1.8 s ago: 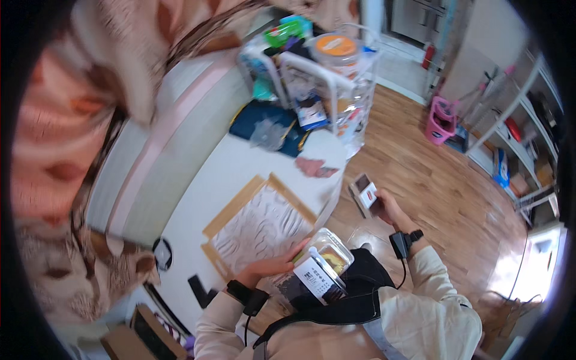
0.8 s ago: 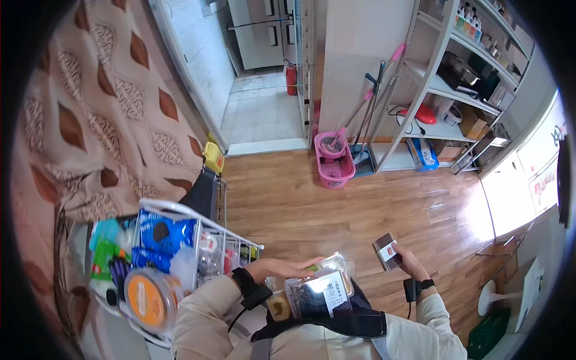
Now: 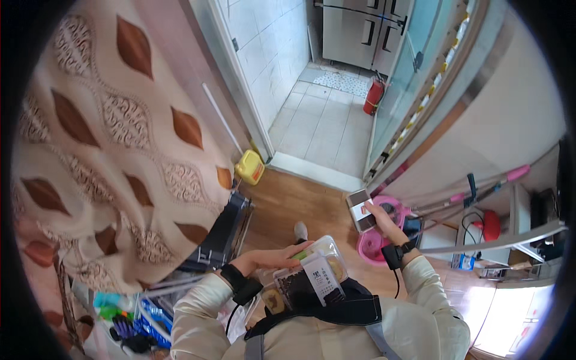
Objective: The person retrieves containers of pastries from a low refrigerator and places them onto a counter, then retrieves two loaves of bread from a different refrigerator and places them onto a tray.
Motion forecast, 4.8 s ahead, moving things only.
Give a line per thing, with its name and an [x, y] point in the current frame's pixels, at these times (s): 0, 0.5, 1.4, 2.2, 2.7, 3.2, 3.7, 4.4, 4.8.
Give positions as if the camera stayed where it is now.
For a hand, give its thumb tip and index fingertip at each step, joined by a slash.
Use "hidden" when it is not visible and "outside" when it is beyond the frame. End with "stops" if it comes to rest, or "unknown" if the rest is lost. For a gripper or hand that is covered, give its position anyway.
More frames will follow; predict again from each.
small clear box of brown cake: [362, 211] [371, 139] [358, 59] [387, 47] [413, 71] [458, 89] [490, 95] [498, 93] [493, 94]
dark cake box with white label: [302, 270] [306, 134] [320, 42] [360, 23] [392, 24] [435, 43] [471, 62] [491, 76] [498, 84]
narrow pack of brown swirl cake rolls: [261, 272] [271, 135] [302, 39] [349, 18] [385, 18] [427, 35] [464, 55] [495, 81] [500, 89]
yellow pastry box with green label: [323, 247] [322, 120] [332, 40] [369, 25] [401, 28] [442, 46] [477, 66] [494, 79] [498, 87]
right hand: [368, 201]/[361, 207] [379, 132]/[371, 137] [362, 55]/[358, 60] [391, 47]/[388, 47] [419, 71]/[416, 73] [463, 89]/[460, 91] [493, 96]/[492, 95] [501, 93]/[499, 93] [497, 96]/[493, 93]

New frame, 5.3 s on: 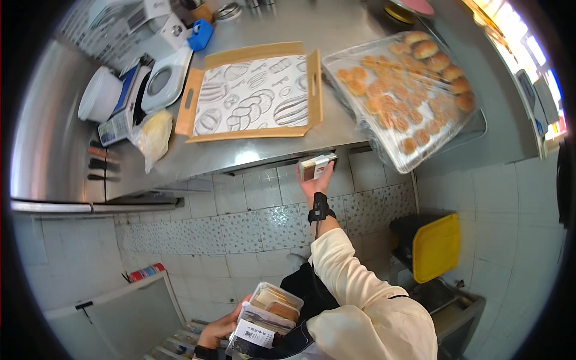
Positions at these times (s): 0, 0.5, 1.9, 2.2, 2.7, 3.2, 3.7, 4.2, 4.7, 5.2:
small clear box of brown cake: [317, 166] [335, 254] [247, 205] [250, 180] [255, 172] [272, 154] [275, 146] [293, 124] [297, 120] [297, 120]
dark cake box with white label: [256, 333] [251, 338] [263, 297] [259, 269] [265, 249] stops
narrow pack of brown swirl cake rolls: [280, 311] [272, 317] [267, 277] [261, 254] [270, 236] stops
yellow pastry box with green label: [272, 301] [259, 305] [256, 275] [252, 252] [263, 233] stops
stainless steel low refrigerator door: [261, 168] [247, 197] [191, 223] stops
left hand: [237, 320]/[250, 299] [228, 325]/[247, 295] [245, 296]/[254, 268] [244, 273]/[249, 250] [250, 248]/[257, 235] stops
right hand: [334, 159]/[318, 152] [347, 238]/[335, 223] [268, 191]/[269, 191] [276, 162]/[280, 163] [283, 155]/[282, 146] [309, 128]/[307, 125] [308, 117]/[306, 115] [314, 106]/[320, 98] [331, 106]/[324, 96] [331, 99]/[322, 92]

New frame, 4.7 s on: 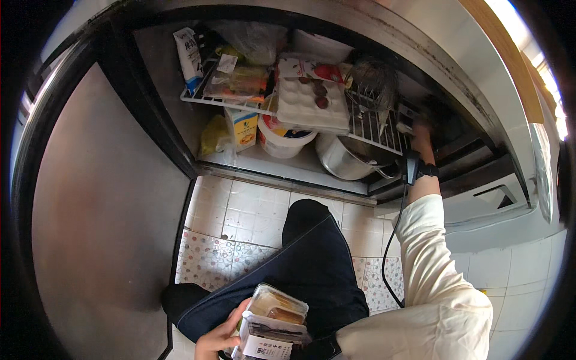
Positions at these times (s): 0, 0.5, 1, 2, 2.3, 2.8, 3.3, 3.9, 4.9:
dark cake box with white label: [270, 342] [275, 339] [271, 338] [257, 332] [264, 333] [270, 337] [275, 335] [281, 339] [283, 327]
narrow pack of brown swirl cake rolls: [284, 316] [288, 317] [284, 315] [278, 308] [285, 307] [289, 308] [287, 308] [286, 311] [254, 351]
yellow pastry box with green label: [273, 302] [276, 303] [274, 302] [273, 295] [279, 295] [278, 296] [277, 296] [271, 299] [255, 307]
clear box of fruit-topped cake rolls: [415, 113] [415, 113] [435, 114] [425, 143] [410, 148] [415, 167] [420, 121] [434, 110] [410, 126]
left hand: [236, 335]/[249, 300] [241, 336]/[253, 307] [243, 338]/[245, 316] [238, 326]/[235, 303] [243, 325]/[249, 297] [245, 328]/[252, 295] [241, 329]/[251, 296] [239, 334]/[249, 298] [255, 331]/[251, 293]
right hand: [417, 132]/[413, 116] [419, 124]/[414, 110] [421, 103]/[431, 98] [417, 178]/[414, 165] [403, 180]/[403, 165] [396, 156]/[358, 153] [442, 140]/[422, 130] [442, 101]/[440, 101] [293, 330]/[267, 306]

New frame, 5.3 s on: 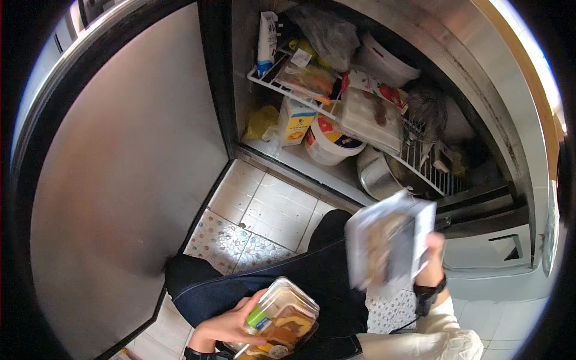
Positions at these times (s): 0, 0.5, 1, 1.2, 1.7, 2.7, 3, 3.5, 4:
dark cake box with white label: [390, 243] [460, 163] [451, 157] [452, 156] [454, 163] stops
narrow pack of brown swirl cake rolls: [280, 338] [275, 338] [276, 333] [274, 333] [267, 330] [268, 341] [268, 339] [275, 329] [269, 328]
yellow pastry box with green label: [272, 311] [268, 310] [272, 308] [271, 307] [254, 300] [258, 311] [255, 313] [257, 315] [244, 309]
white plastic tub with red and yellow lid: [332, 142] [332, 142] [332, 142] [332, 142] [332, 142] [327, 136] [326, 123] hidden hidden
left hand: [267, 342]/[265, 287] [261, 341]/[258, 289] [255, 341]/[259, 295] [254, 330]/[256, 295] [254, 327]/[251, 280] [255, 338]/[250, 289] [253, 341]/[244, 294] [254, 351]/[243, 305] [253, 315]/[244, 288]
right hand: [436, 236]/[402, 212] [472, 165]/[461, 157] [465, 150]/[455, 149] [465, 151]/[455, 150] [304, 321]/[280, 283] [345, 136]/[337, 139] [339, 110]/[334, 107] [319, 134]/[315, 127] [296, 318]/[256, 300]

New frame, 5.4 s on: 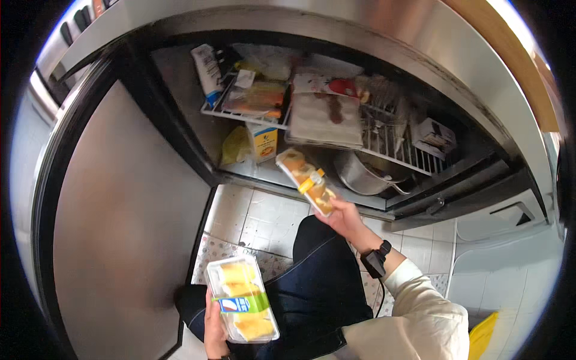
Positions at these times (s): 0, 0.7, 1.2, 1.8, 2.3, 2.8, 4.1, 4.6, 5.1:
narrow pack of brown swirl cake rolls: [309, 183] [273, 154] [252, 153] [252, 153] [252, 153] [248, 163] hidden hidden hidden
yellow pastry box with green label: [242, 300] [231, 295] [228, 300] [228, 310] [235, 311] [229, 301] [237, 244] [294, 176] [271, 151]
yellow and white carton with blue top: [263, 142] [263, 142] [259, 128] [273, 128] [264, 124] [254, 128] stops
left hand: [218, 299]/[213, 281] [216, 301]/[209, 286] [217, 309]/[212, 294] [215, 320]/[212, 305] [221, 322]/[216, 311] [214, 318]/[212, 301] [219, 256]/[210, 248] [240, 239]/[241, 227] [223, 248]/[225, 241]
right hand: [333, 196]/[324, 187] [289, 139]/[308, 123] [264, 119]/[276, 109] [277, 117]/[297, 107] [273, 118]/[285, 105] [306, 143]/[310, 125] [272, 221]/[256, 204] [321, 184]/[316, 181] [280, 156]/[283, 158]

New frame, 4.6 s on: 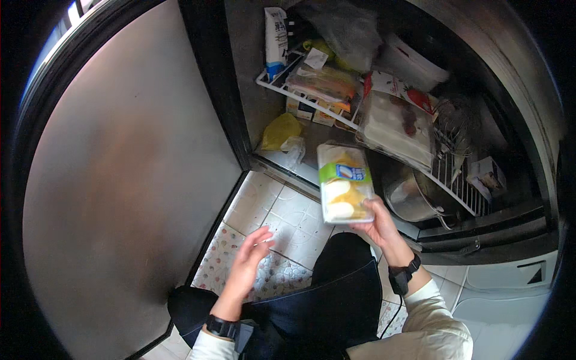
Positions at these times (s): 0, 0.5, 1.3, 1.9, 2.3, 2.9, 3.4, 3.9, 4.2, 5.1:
yellow pastry box with green label: [346, 184] [317, 148] [314, 147] hidden hidden hidden hidden hidden hidden hidden
stainless steel low refrigerator door: [126, 175] [126, 175] [126, 175] [165, 284] [183, 291] [290, 300] [502, 260] [349, 164] [349, 164] hidden
left hand: [264, 242]/[266, 227] [239, 246]/[243, 238] [249, 333]/[258, 321] unknown
right hand: [368, 199]/[361, 193] [325, 156]/[325, 159] [341, 268]/[337, 260] unknown

